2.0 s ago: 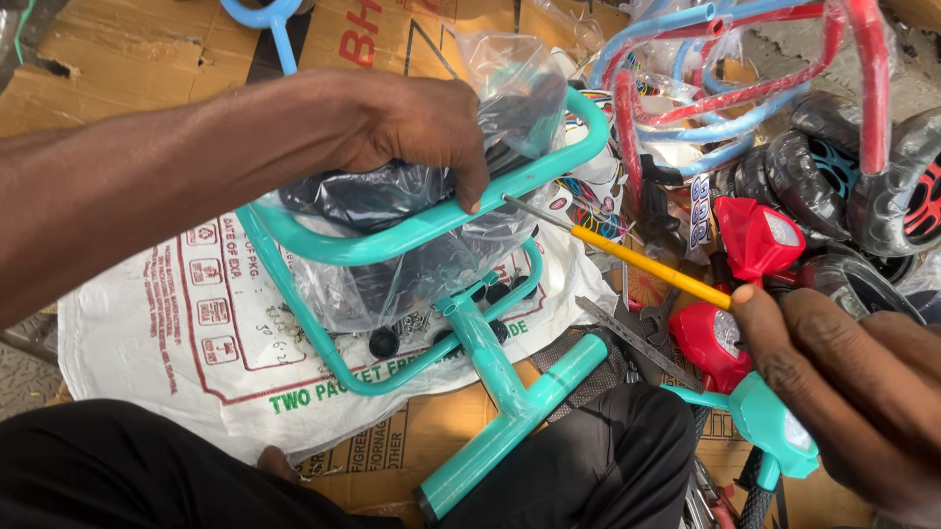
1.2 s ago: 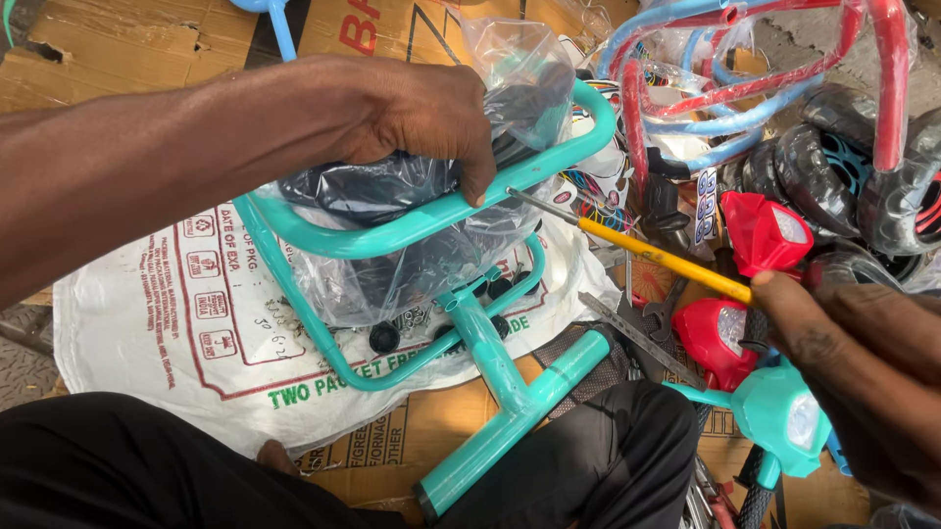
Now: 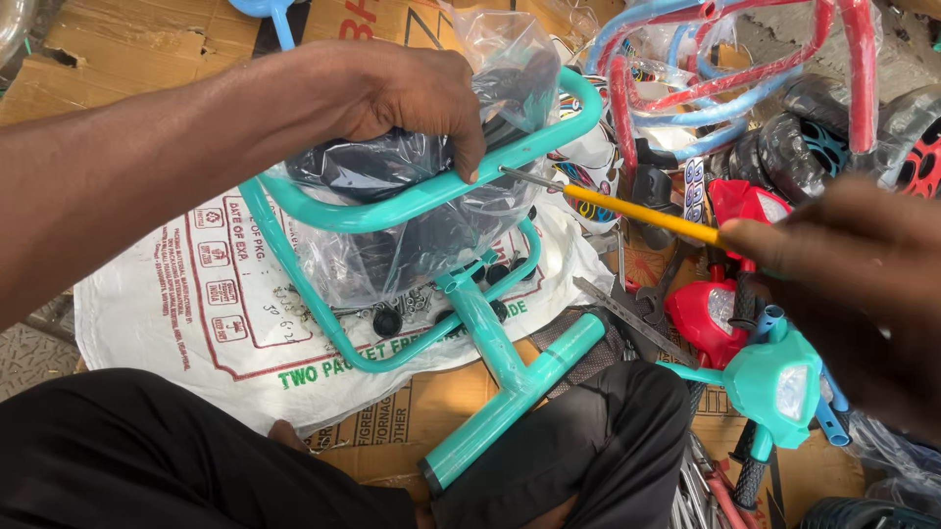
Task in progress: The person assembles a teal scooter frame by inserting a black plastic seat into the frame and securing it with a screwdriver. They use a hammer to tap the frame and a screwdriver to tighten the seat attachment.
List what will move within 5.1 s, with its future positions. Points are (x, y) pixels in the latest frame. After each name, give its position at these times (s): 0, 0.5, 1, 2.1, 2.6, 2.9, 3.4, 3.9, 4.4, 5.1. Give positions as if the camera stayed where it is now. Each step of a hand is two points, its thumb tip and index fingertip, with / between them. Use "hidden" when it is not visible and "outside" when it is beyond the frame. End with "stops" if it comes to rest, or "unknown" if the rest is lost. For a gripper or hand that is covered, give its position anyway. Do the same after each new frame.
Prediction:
yellow screwdriver with green handle: (684, 226) (686, 247) (677, 230) (685, 231) (690, 230) (690, 231) (699, 233) (688, 204) (674, 237) (668, 235)
left hand: (477, 176)/(471, 162) (476, 174)/(466, 163) (476, 176)/(470, 160) (475, 176)/(468, 164) (473, 177)/(466, 161) (475, 178)/(470, 161) (476, 174)/(473, 159) (481, 185)/(479, 161) (449, 173)/(444, 144) (458, 175)/(451, 161)
right hand: (785, 289)/(752, 222) (766, 283)/(748, 259) (773, 308)/(753, 250) (765, 273)/(748, 231) (780, 256)/(765, 222) (781, 285)/(771, 230) (778, 272)/(765, 224) (729, 229)/(719, 201) (768, 294)/(734, 227) (751, 271)/(736, 204)

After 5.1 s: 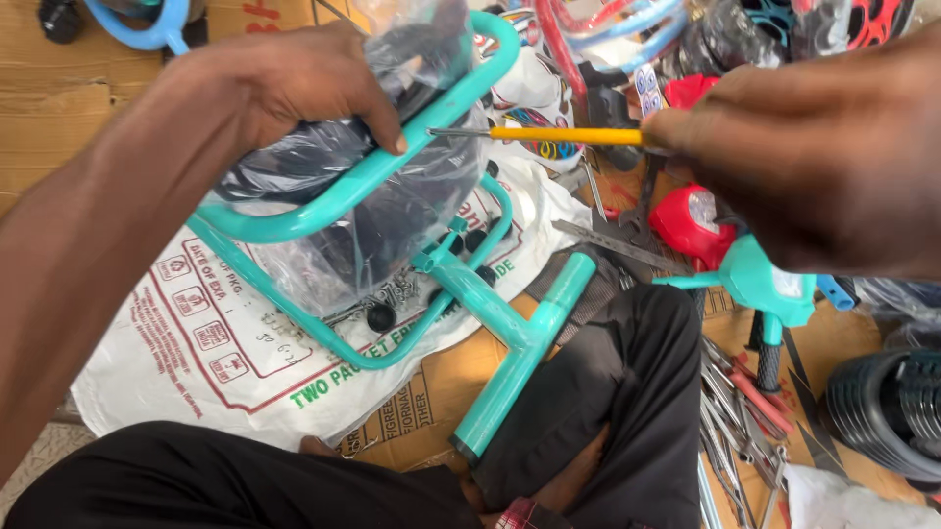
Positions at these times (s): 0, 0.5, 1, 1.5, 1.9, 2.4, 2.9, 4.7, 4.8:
teal scooter frame with plastic-wrapped black seat: (382, 209) (384, 209) (386, 210) (382, 206) (379, 189) (381, 189) (396, 151) outside outside
yellow screwdriver with green handle: (606, 137) (613, 133) (624, 134) (631, 142) (669, 141) (634, 211) stops
left hand: (395, 143)/(386, 131) (395, 145)/(386, 138) (403, 141)/(399, 135) (403, 139)/(404, 131) (413, 90)/(355, 68) (204, 267)/(224, 274) (169, 280)/(193, 277) outside outside
right hand: (703, 151)/(672, 87) (743, 182)/(663, 124) (710, 138)/(666, 91) (684, 155)/(653, 137) (693, 182)/(695, 143) (493, 266)/(504, 239) (444, 273)/(461, 234) (470, 154)/(460, 136) (453, 154)/(451, 139)

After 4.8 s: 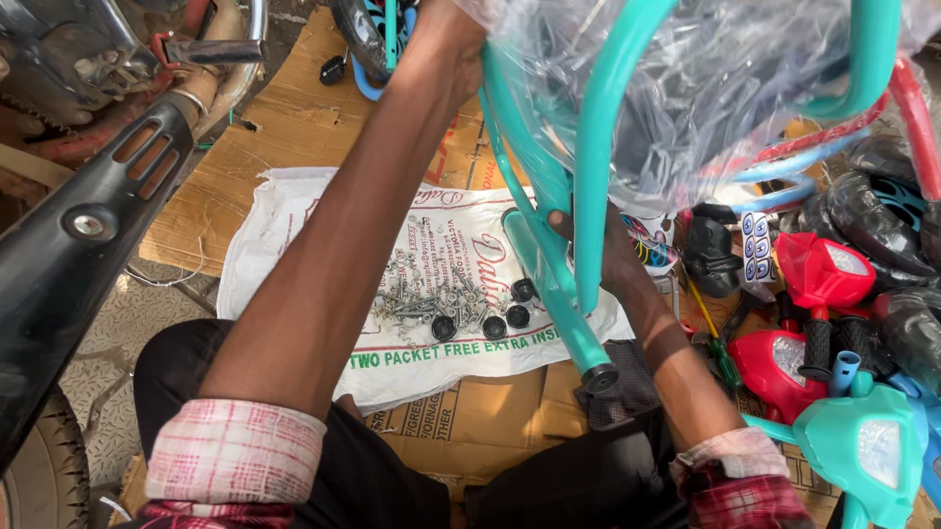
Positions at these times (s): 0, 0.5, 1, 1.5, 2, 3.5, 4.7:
teal scooter frame with plastic-wrapped black seat: (647, 118) (617, 135) (586, 150) (606, 166) (537, 182) (499, 236) (538, 232)
colorful sticker sheet: hidden hidden hidden hidden (489, 122) (456, 180) (471, 220)
left hand: outside (457, 7)/(438, 30) (421, 48)/(406, 45) (461, 87)/(430, 66) (376, 145)/(389, 140) (372, 266)/(385, 256) (485, 327)/(488, 321)
right hand: (551, 214)/(553, 207) (607, 313)/(597, 313) (439, 287)/(431, 287) (439, 294)/(440, 287) (416, 309)/(414, 303) (635, 328)/(643, 334) (693, 255)/(690, 229)

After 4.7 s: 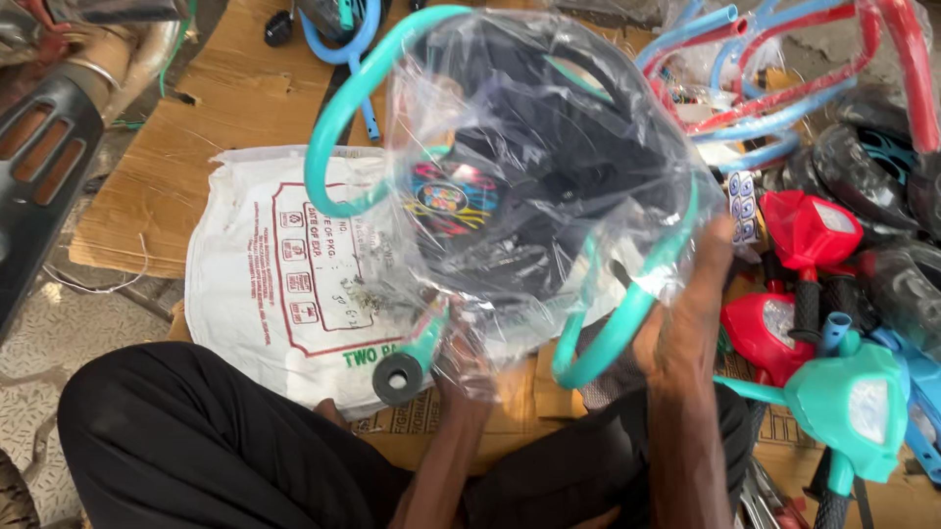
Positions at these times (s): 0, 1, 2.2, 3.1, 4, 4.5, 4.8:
teal scooter frame with plastic-wrapped black seat: (522, 206) (490, 167) (491, 189) stops
colorful sticker sheet: (448, 197) (436, 190) (457, 216) (446, 241) (509, 288) (627, 269) (667, 275)
left hand: (470, 310)/(472, 302) (493, 313)/(499, 306) (443, 235)/(456, 210) (429, 228)/(394, 202) (466, 301)/(471, 281) (456, 278)/(433, 262) (461, 224)/(468, 225)
right hand: (696, 228)/(687, 197) (665, 147)/(669, 87) (499, 233)/(499, 232) (519, 227)/(508, 228) (528, 250)/(517, 245) (647, 293)/(649, 290) (702, 293)/(691, 310)

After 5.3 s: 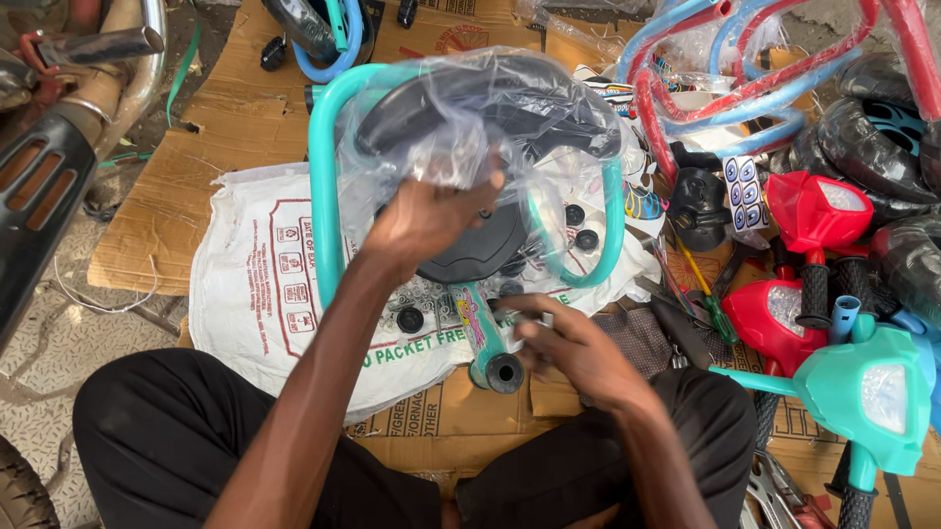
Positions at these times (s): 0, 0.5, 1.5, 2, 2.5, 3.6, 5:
left hand: (497, 192)/(489, 178) (434, 284)/(376, 258) (440, 297)/(413, 244) (398, 227)/(344, 219) (409, 276)/(411, 309) (411, 237)/(401, 213) (425, 228)/(429, 212)
right hand: (536, 319)/(519, 301) (477, 250)/(477, 233) (474, 261)/(480, 231) (473, 234)/(478, 205) (474, 234)/(479, 207) (480, 230)/(476, 197) (443, 226)/(443, 194)

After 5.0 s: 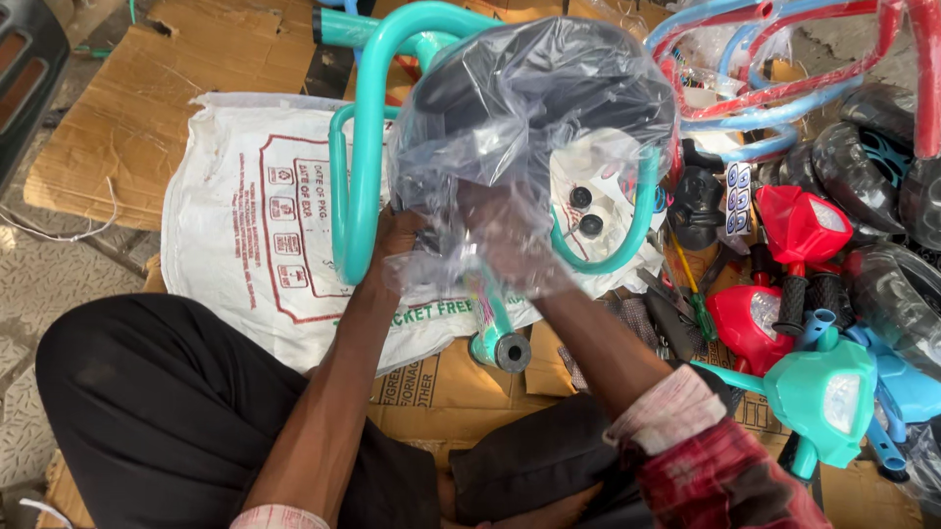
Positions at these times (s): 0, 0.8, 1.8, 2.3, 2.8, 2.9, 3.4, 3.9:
left hand: (447, 193)/(451, 176) (429, 179)/(445, 171) (425, 180)/(439, 161) (438, 181)/(445, 164) (428, 164)/(438, 153) (431, 161)/(445, 166) (439, 187)/(440, 161) (432, 194)/(435, 168)
right hand: (457, 192)/(462, 159) (449, 182)/(457, 150) (457, 181)/(466, 153) (445, 184)/(446, 152) (445, 186)/(452, 155) (441, 190)/(447, 159) (503, 181)/(483, 165) (526, 153)/(487, 147)

